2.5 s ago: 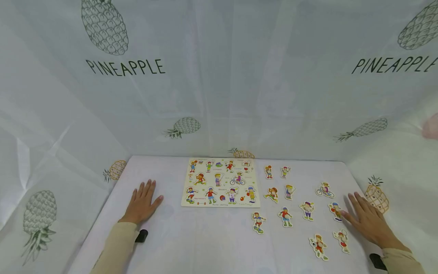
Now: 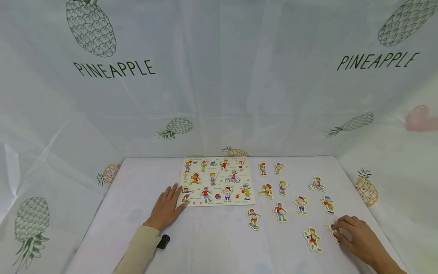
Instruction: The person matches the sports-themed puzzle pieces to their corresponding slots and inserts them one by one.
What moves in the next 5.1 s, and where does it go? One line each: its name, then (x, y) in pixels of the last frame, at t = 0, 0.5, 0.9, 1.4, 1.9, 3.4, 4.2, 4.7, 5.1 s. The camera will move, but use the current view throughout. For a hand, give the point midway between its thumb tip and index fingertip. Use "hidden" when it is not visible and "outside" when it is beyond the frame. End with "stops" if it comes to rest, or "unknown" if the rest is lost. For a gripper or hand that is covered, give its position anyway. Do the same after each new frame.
puzzle piece of a racket player in a red skirt: (335, 232) (333, 224) (321, 212) (307, 200) (293, 190) (245, 168) (241, 165) stops
right hand: (338, 238) (334, 229) (326, 214) (311, 201) (294, 190) (247, 168) (242, 165) stops

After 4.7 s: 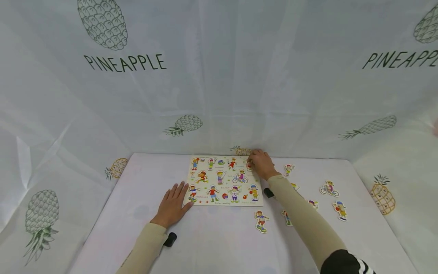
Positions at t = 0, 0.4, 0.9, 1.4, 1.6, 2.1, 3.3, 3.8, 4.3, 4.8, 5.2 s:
soccer player puzzle piece: (324, 247) (324, 247) (324, 247) (324, 247) (324, 247) (324, 247) (324, 247) (324, 247) (324, 247) (321, 241) (309, 225)
right hand: (250, 165) (250, 165) (255, 164) (276, 173) (286, 181) (310, 202) (328, 234) (325, 245) (326, 249) (326, 245) (310, 225)

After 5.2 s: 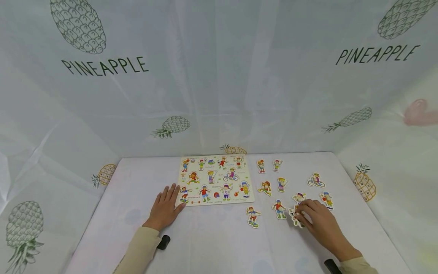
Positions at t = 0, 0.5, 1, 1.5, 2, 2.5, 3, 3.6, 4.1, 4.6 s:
soccer player puzzle piece: (297, 217) (278, 200) (269, 192) (252, 184) (236, 177) (226, 171) (223, 165) stops
right hand: (298, 217) (282, 202) (272, 193) (252, 182) (237, 174) (228, 169) (225, 165) (223, 163) stops

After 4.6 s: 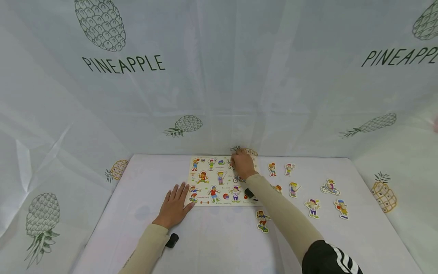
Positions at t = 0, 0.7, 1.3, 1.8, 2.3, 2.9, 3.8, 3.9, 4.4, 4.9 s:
skateboarder puzzle piece: (263, 221) (263, 221) (263, 221) (263, 221) (263, 221) (263, 221) (252, 212) (249, 210) (226, 200) (208, 196)
right hand: (233, 163) (246, 172) (258, 199) (261, 217) (265, 225) (265, 223) (252, 214) (248, 212) (225, 202) (207, 196)

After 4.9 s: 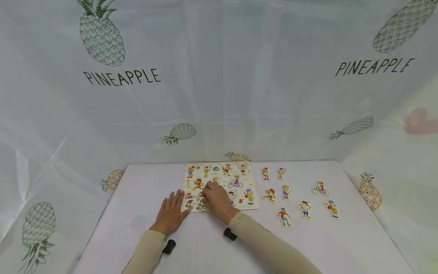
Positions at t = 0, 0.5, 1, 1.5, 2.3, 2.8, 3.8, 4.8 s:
skateboarder puzzle piece: (203, 200) (194, 199) (190, 199) stops
right hand: (202, 201) (193, 200) (190, 200) (188, 202) (212, 198) (245, 203) (288, 219) (284, 218)

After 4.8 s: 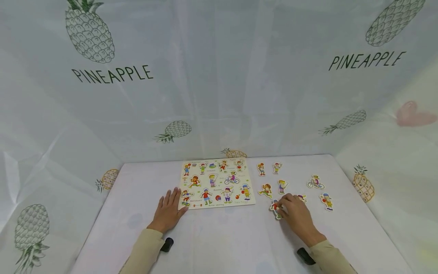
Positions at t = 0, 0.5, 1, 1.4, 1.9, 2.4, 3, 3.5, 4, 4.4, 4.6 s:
puzzle piece of a skater in a red shirt and blue trousers: (276, 209) (260, 203) (238, 198) (221, 197) (212, 196) (207, 196) stops
right hand: (281, 213) (263, 208) (240, 202) (223, 201) (211, 199) (207, 199) (207, 198) (238, 196) (276, 200) (299, 204) (304, 207)

